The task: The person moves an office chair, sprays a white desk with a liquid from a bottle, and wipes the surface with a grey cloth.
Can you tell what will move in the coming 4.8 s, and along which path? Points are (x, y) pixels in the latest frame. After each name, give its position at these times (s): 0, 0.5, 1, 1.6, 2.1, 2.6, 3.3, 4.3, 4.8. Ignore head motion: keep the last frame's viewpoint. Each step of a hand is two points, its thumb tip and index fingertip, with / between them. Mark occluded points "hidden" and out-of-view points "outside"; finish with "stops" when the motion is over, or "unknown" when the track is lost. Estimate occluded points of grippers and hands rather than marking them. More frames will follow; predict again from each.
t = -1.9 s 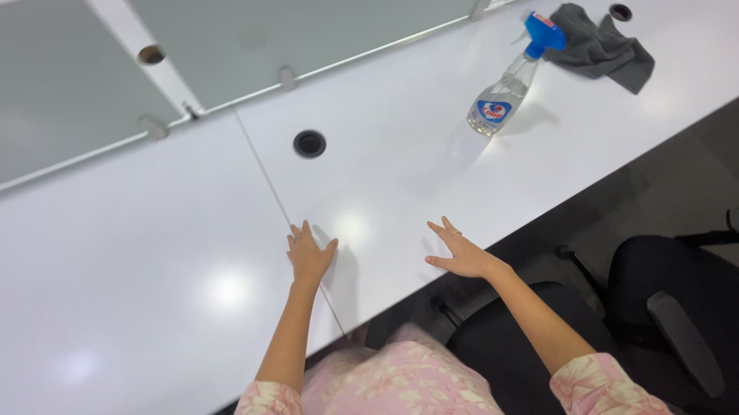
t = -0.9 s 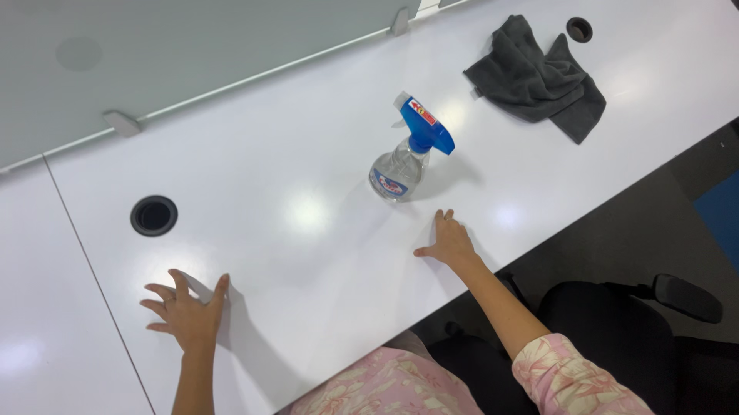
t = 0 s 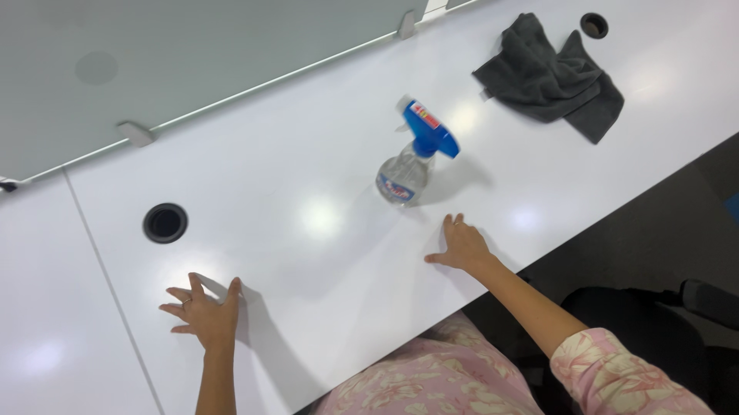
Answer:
clear spray bottle with blue trigger head: (412, 165) (412, 165) (330, 180) (345, 159) (409, 147) (423, 145) (426, 145) (435, 152) (493, 256)
left hand: (241, 283)/(193, 278) (371, 241)/(313, 187) (365, 209)/(312, 179) (369, 197)/(328, 162) (339, 207)/(310, 171) (274, 201)/(245, 194) (273, 199)/(243, 192) (273, 199)/(244, 193) (266, 198)/(236, 191)
right hand: (430, 262)/(452, 218) (455, 190)/(473, 161) (460, 187)/(478, 164) (326, 183)/(321, 129) (390, 135)/(392, 113) (404, 133)/(396, 115) (405, 128)/(398, 115) (415, 148)/(408, 130) (461, 254)/(458, 237)

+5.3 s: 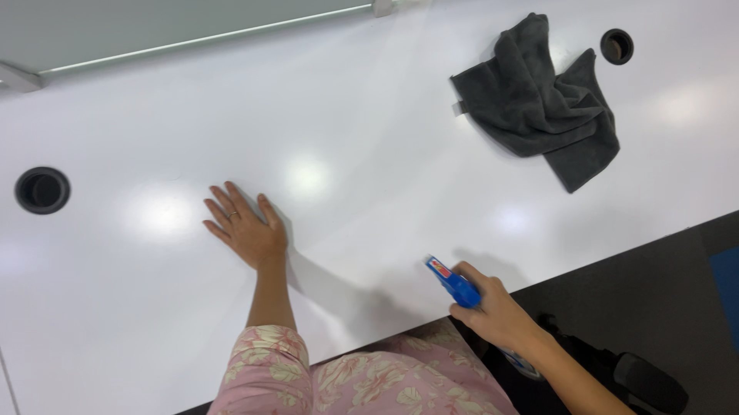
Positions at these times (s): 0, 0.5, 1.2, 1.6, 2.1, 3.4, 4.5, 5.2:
clear spray bottle with blue trigger head: (491, 324) (409, 284) (284, 282) (135, 311) outside outside stops
dark grey cloth: (540, 104) (540, 104) (540, 104) (540, 104) (540, 104) (540, 104) (467, 131) (445, 150)
left hand: (260, 197)/(225, 183) (273, 206)/(259, 190) (338, 314)/(326, 275) (183, 304)/(139, 283) (25, 326)/outside (277, 247)/(217, 243) (353, 139)/(323, 135) (163, 132)/(135, 121)
right hand: (453, 310)/(454, 291) (371, 266)/(374, 244) (265, 289)/(262, 247) (139, 358)/(137, 261) (272, 283)/(257, 219) (340, 222)/(340, 192) (383, 206)/(388, 191) (330, 225)/(310, 202)

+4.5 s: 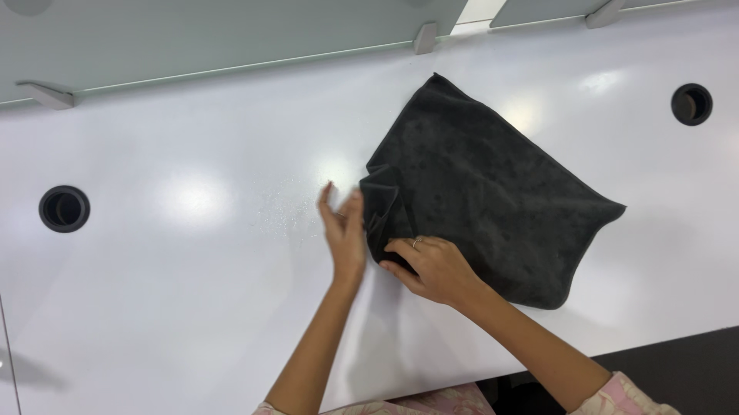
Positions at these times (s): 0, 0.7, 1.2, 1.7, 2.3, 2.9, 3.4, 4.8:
dark grey cloth: (483, 196) (458, 212) (412, 186) (407, 175) (470, 184) (486, 183) (409, 183) (494, 196)
left hand: (357, 188)/(327, 177) (158, 166)/(131, 151) (163, 173)/(138, 158) (159, 169)/(135, 155) (161, 169)/(136, 155) (161, 170)/(135, 156) (168, 174)/(144, 160) (166, 177)/(139, 164)
right hand: (385, 262)/(391, 245) (326, 274)/(308, 248) (270, 200)/(255, 173) (294, 99)/(291, 66) (419, 101)/(423, 70) (450, 77)/(467, 50) (287, 143)/(295, 109) (493, 121)/(514, 96)

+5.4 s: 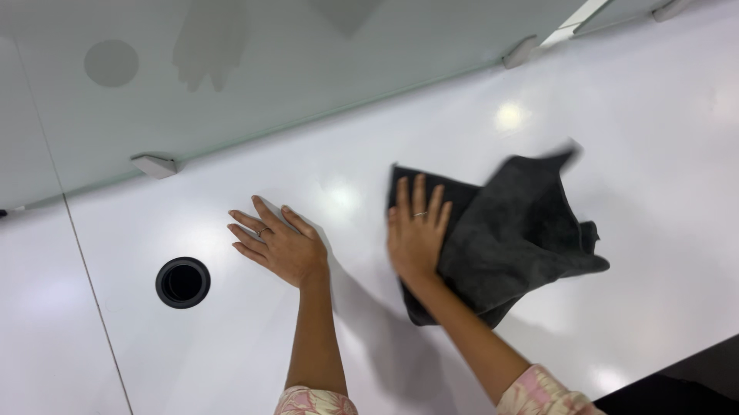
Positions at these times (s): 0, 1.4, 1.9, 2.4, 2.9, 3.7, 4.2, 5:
dark grey cloth: (497, 236) (645, 229) (550, 303) (506, 285) (495, 248) (523, 269) (665, 230) (538, 298)
left hand: (283, 209)/(252, 198) (276, 213)/(246, 205) (274, 212)/(243, 202) (285, 219)/(254, 209) (293, 213)/(274, 192) (339, 278)/(323, 255) stops
right hand: (391, 211)/(403, 181) (576, 211)/(594, 184) (438, 347)/(433, 309) (368, 279)/(359, 244) (373, 255)/(369, 220) (489, 350)/(471, 319) (592, 240)/(603, 214) (464, 385)/(442, 359)

